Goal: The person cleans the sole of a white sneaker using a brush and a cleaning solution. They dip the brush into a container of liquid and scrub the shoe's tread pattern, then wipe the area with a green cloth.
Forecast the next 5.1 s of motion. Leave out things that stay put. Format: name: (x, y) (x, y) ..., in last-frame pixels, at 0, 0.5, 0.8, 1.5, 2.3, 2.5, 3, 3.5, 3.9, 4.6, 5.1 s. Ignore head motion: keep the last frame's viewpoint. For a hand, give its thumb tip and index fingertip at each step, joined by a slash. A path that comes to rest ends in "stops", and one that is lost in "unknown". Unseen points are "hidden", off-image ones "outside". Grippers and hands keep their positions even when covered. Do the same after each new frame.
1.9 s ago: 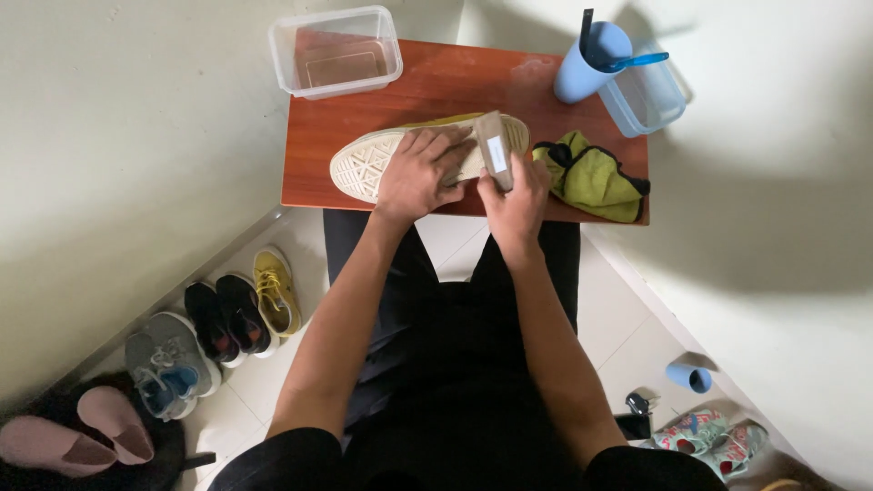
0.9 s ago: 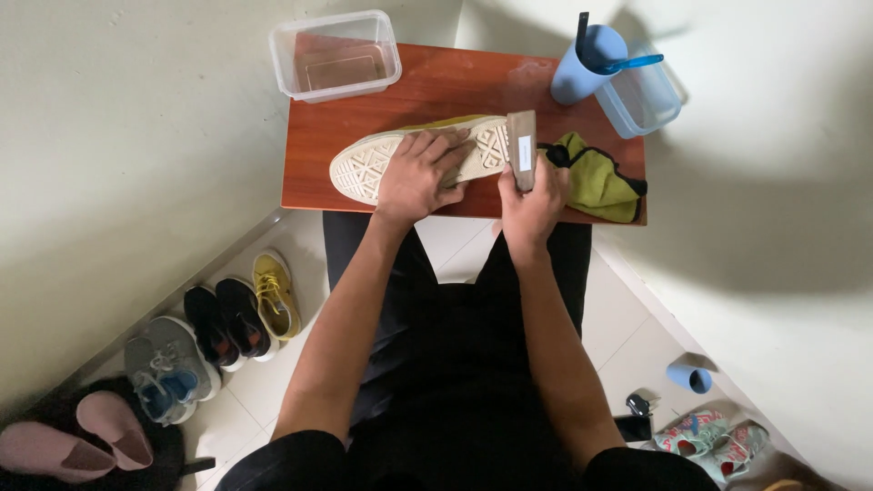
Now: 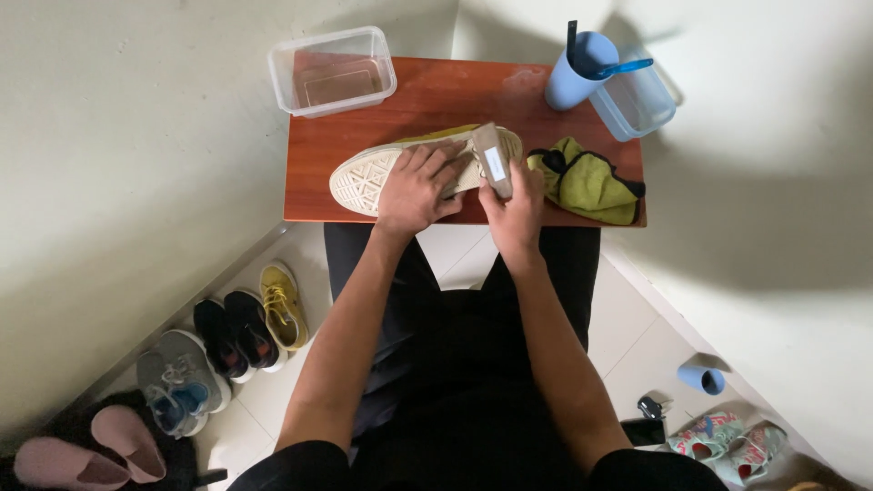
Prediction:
wooden shoe brush with white label: (492, 160) (498, 154) (480, 166) (500, 165) (529, 143) (500, 151) (525, 155) (529, 158) (518, 162) (526, 155) (513, 161)
right hand: (482, 181)/(506, 161) (488, 175)/(511, 158) (472, 188)/(495, 172) (491, 187)/(513, 171) (513, 164)/(536, 146) (490, 172)/(513, 149) (507, 176)/(528, 158) (511, 177)/(531, 163) (504, 179)/(522, 175) (511, 175)/(534, 167) (498, 179)/(518, 170)

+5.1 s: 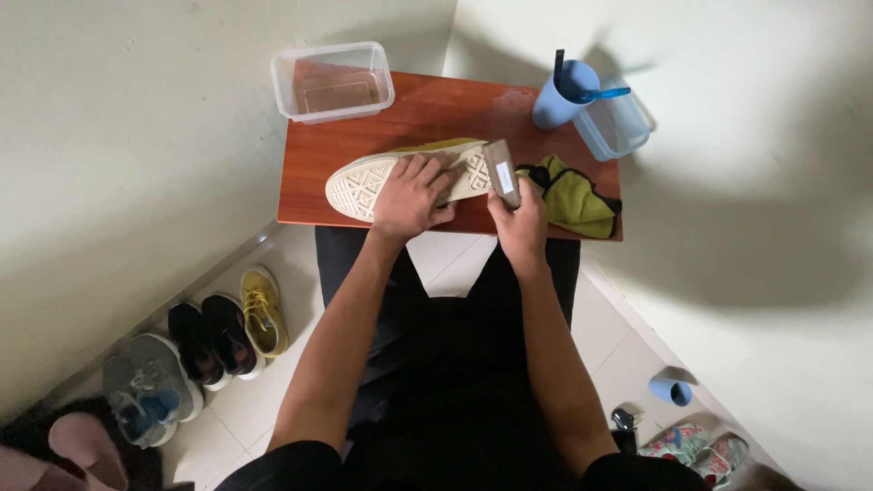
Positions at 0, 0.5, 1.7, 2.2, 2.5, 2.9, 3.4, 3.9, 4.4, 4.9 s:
wooden shoe brush with white label: (502, 175) (514, 173) (506, 171) (513, 158) (506, 145) (494, 162) (509, 158) (498, 162) (509, 171) (521, 168)
right hand: (488, 191)/(507, 183) (502, 189)/(518, 178) (493, 188)/(512, 178) (499, 176)/(517, 165) (494, 165)/(513, 152) (483, 179)/(501, 162) (494, 178)/(515, 164) (487, 180)/(507, 165) (496, 188)/(515, 187) (506, 187)/(524, 190)

